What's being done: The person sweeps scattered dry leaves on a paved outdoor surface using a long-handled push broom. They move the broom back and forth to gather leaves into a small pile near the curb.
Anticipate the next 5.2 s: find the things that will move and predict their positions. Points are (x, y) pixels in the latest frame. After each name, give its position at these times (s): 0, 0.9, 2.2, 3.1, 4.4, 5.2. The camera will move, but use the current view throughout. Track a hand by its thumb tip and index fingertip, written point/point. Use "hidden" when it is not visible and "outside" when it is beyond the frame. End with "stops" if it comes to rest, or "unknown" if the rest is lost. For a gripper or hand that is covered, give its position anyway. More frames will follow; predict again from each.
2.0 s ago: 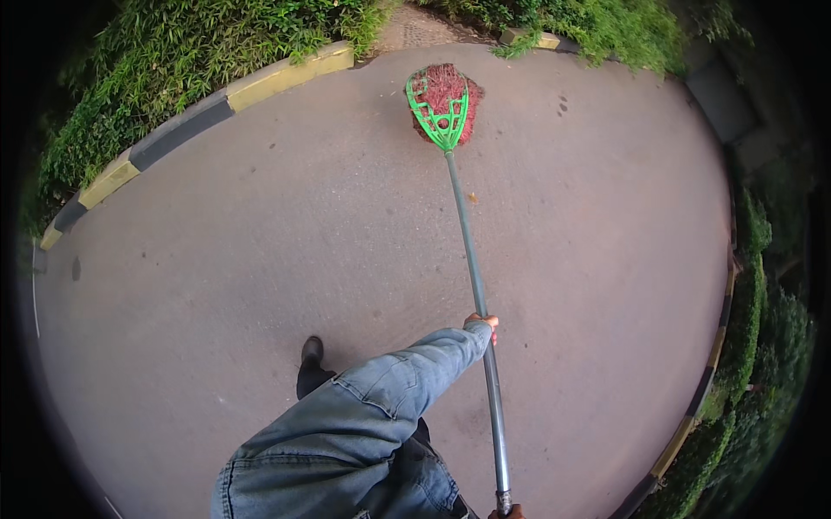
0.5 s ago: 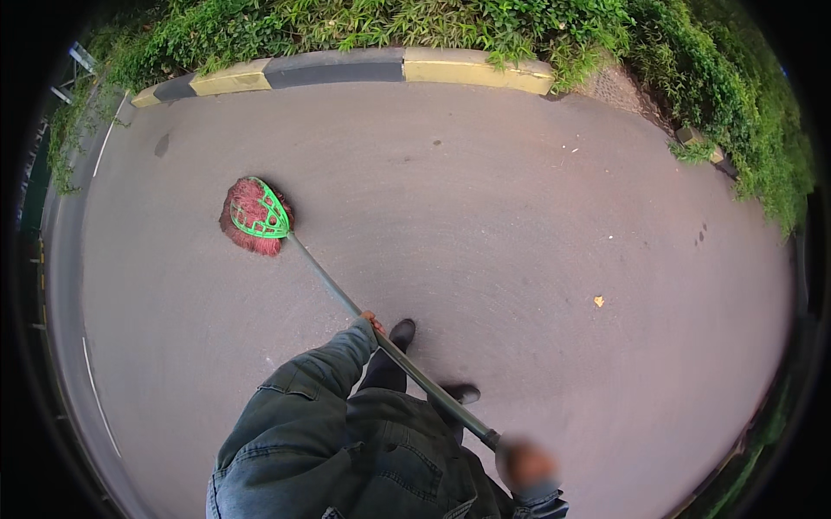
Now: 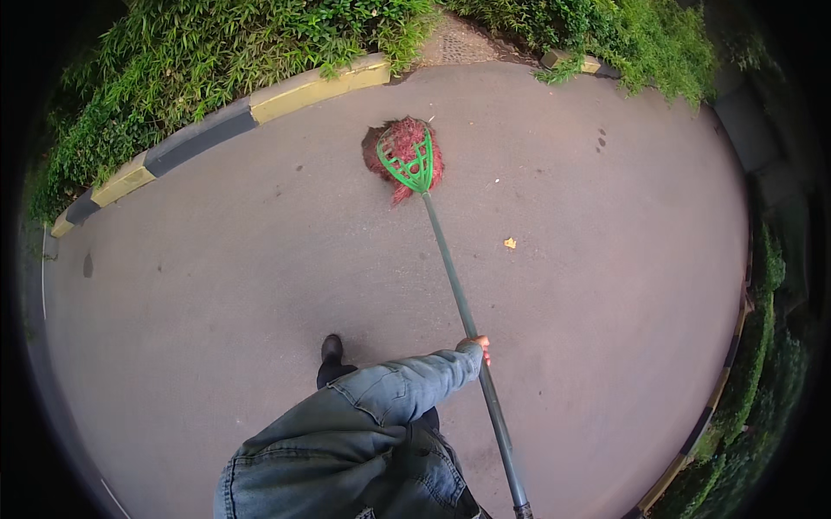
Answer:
long-handled broom with green head and red bristles: (452, 272) (404, 240) (500, 148) (549, 226) (667, 185) (670, 230)
left hand: (489, 342)/(486, 345) (446, 293)/(444, 298) (510, 195)/(507, 198) (545, 258)/(544, 263) (669, 214)/(667, 216) (667, 242)/(669, 244)
right hand: outside (555, 448)/(559, 445) (520, 336)/(530, 349) (637, 385)/(639, 384) (710, 288)/(712, 290) (724, 283)/(724, 280)

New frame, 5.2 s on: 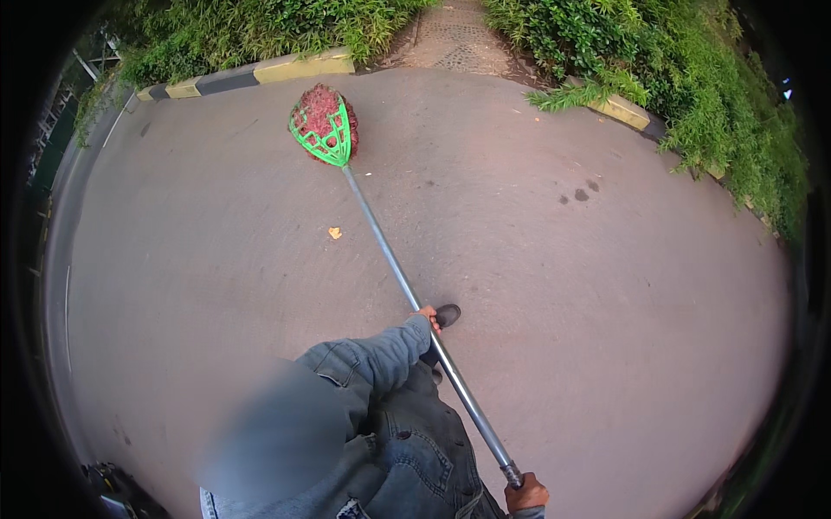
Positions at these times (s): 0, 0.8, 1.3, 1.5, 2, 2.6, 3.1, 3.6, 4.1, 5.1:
long-handled broom with green head and red bristles: (400, 276) (521, 274) (672, 278) (678, 291) (603, 254) (504, 167) (587, 191) (682, 227) (639, 216) (528, 70)
left hand: (433, 312)/(431, 318) (526, 303)/(528, 305) (667, 326)/(663, 327) (678, 351)/(675, 352) (620, 307)/(618, 310) (489, 202)/(490, 204) (590, 231)/(592, 234) (683, 270)/(680, 271) (659, 279)/(656, 280) (504, 105)/(504, 104)
right hand: (513, 485)/(523, 482) (675, 390)/(679, 387) (652, 471)/(654, 476) (634, 495)/(635, 499) (659, 438)/(661, 436) (653, 245)/(656, 242) (707, 299)/(710, 297) (679, 376)/(684, 385) (685, 402)/(686, 403) (625, 105)/(629, 102)

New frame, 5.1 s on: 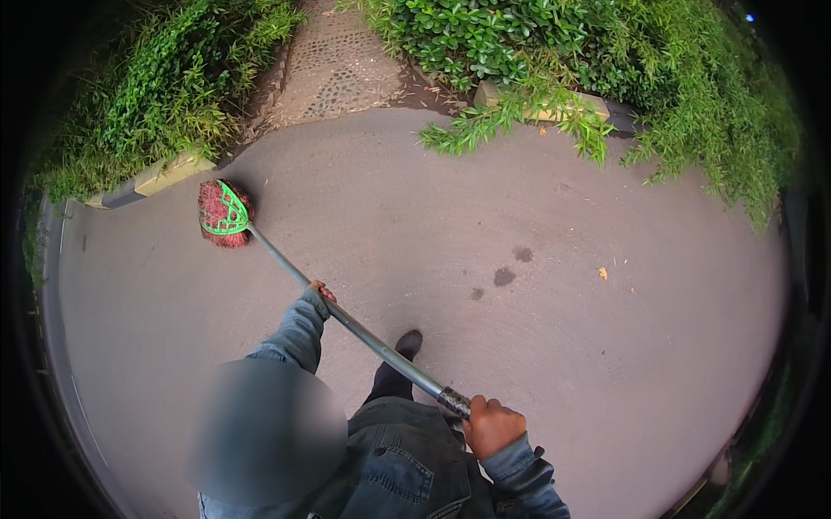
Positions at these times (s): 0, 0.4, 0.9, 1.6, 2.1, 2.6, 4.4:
long-handled broom with green head and red bristles: (306, 283) (464, 322) (621, 403) (597, 413) (612, 419) (644, 439) (730, 356)
left hand: (325, 283)/(320, 290) (477, 348)/(477, 354) (598, 440)/(594, 439) (588, 432)/(584, 436) (598, 412)/(599, 417) (604, 421)/(605, 426) (728, 369)/(727, 370)
right hand: (468, 422)/(482, 415) (549, 514)/(555, 515) outside outside (683, 467)/(686, 467) (710, 439)/(712, 439) (744, 424)/(744, 423)

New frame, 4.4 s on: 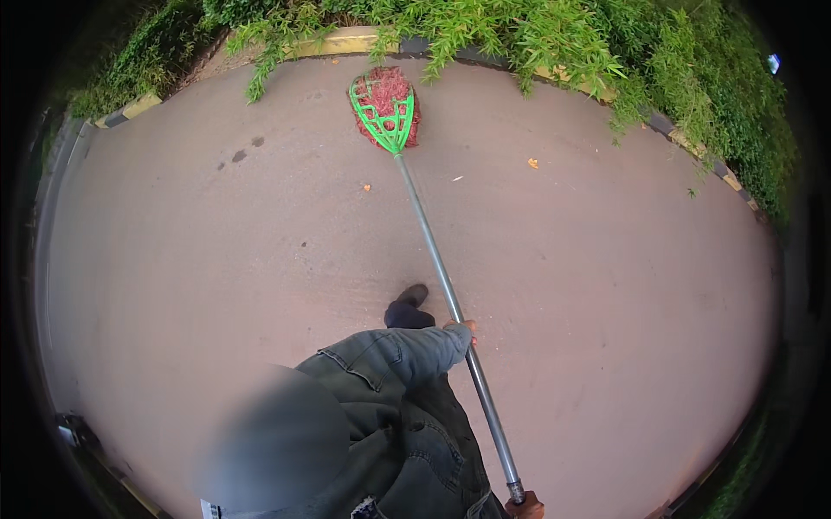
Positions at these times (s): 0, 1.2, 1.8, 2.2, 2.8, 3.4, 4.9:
long-handled broom with green head and red bristles: (444, 279) (631, 294) (641, 274) (571, 275) (440, 118) (446, 73) (614, 186)
left hand: (474, 327)/(471, 330) (639, 333)/(639, 336) (635, 366)/(631, 365) (590, 353)/(589, 355) (442, 150)/(442, 153) (445, 107)/(446, 110) (617, 222)/(617, 224)
right hand: (507, 505)/(513, 505) (701, 451)/(703, 453) (574, 499)/(574, 503) (620, 482)/(621, 481) (572, 219)/(581, 220) (541, 125)/(550, 127) (684, 310)/(688, 309)

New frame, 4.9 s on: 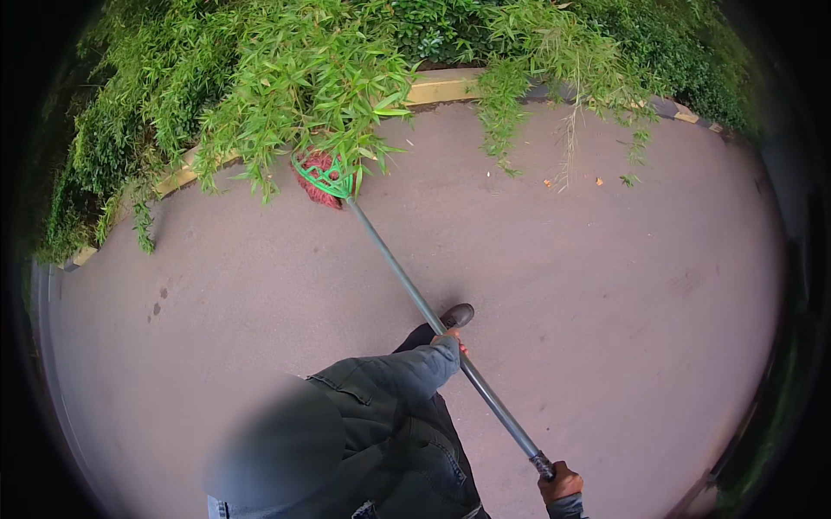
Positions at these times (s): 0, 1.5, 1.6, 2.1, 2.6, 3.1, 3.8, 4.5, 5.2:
long-handled broom with green head and red bristles: (418, 300) (653, 256) (648, 256) (633, 234) (682, 214) (711, 216) (711, 241) (712, 236) (743, 223)
left hand: (455, 331)/(453, 337) (662, 303)/(658, 304) (656, 301)/(653, 303) (612, 254)/(616, 257) (678, 236)/(680, 238) (717, 243)/(715, 244) (715, 260)/(714, 263) (703, 245)/(705, 246) (753, 252)/(752, 254)
right hand: (545, 476)/(553, 473) (682, 419)/(682, 419) (691, 409)/(691, 408) (716, 289)/(719, 286) (753, 258)/(754, 256) (745, 318)/(746, 320) (756, 307)/(757, 306) (760, 241)/(760, 239) (776, 299)/(777, 301)

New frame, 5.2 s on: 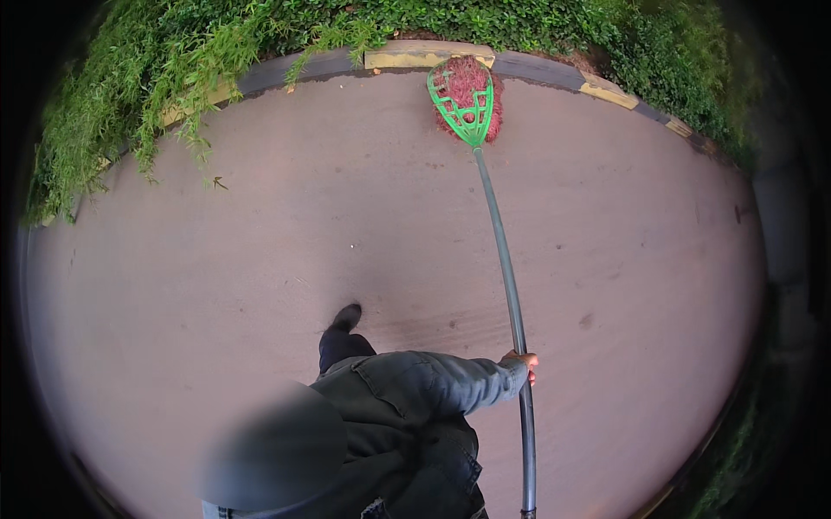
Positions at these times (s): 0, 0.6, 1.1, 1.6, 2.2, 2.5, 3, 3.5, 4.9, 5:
long-handled broom with green head and red bristles: (508, 272) (496, 301) (488, 304) (576, 271) (674, 264) (674, 251) (609, 221) (478, 145) (613, 153) (622, 157)
left hand: (537, 361)/(531, 362) (537, 341)/(537, 349) (498, 307)/(505, 313) (554, 281)/(559, 287) (673, 294)/(672, 298) (682, 311)/(679, 314) (634, 278)/(633, 282) (496, 184)/(498, 186) (627, 215)/(622, 216) (638, 222)/(633, 223)
right hand: outside (607, 463)/(610, 461) (650, 332)/(653, 328) (689, 301)/(692, 297) (692, 394)/(692, 396) (672, 418)/(674, 420) (674, 379)/(677, 378) (621, 236)/(624, 236) (658, 280)/(661, 284) (662, 290)/(664, 294)

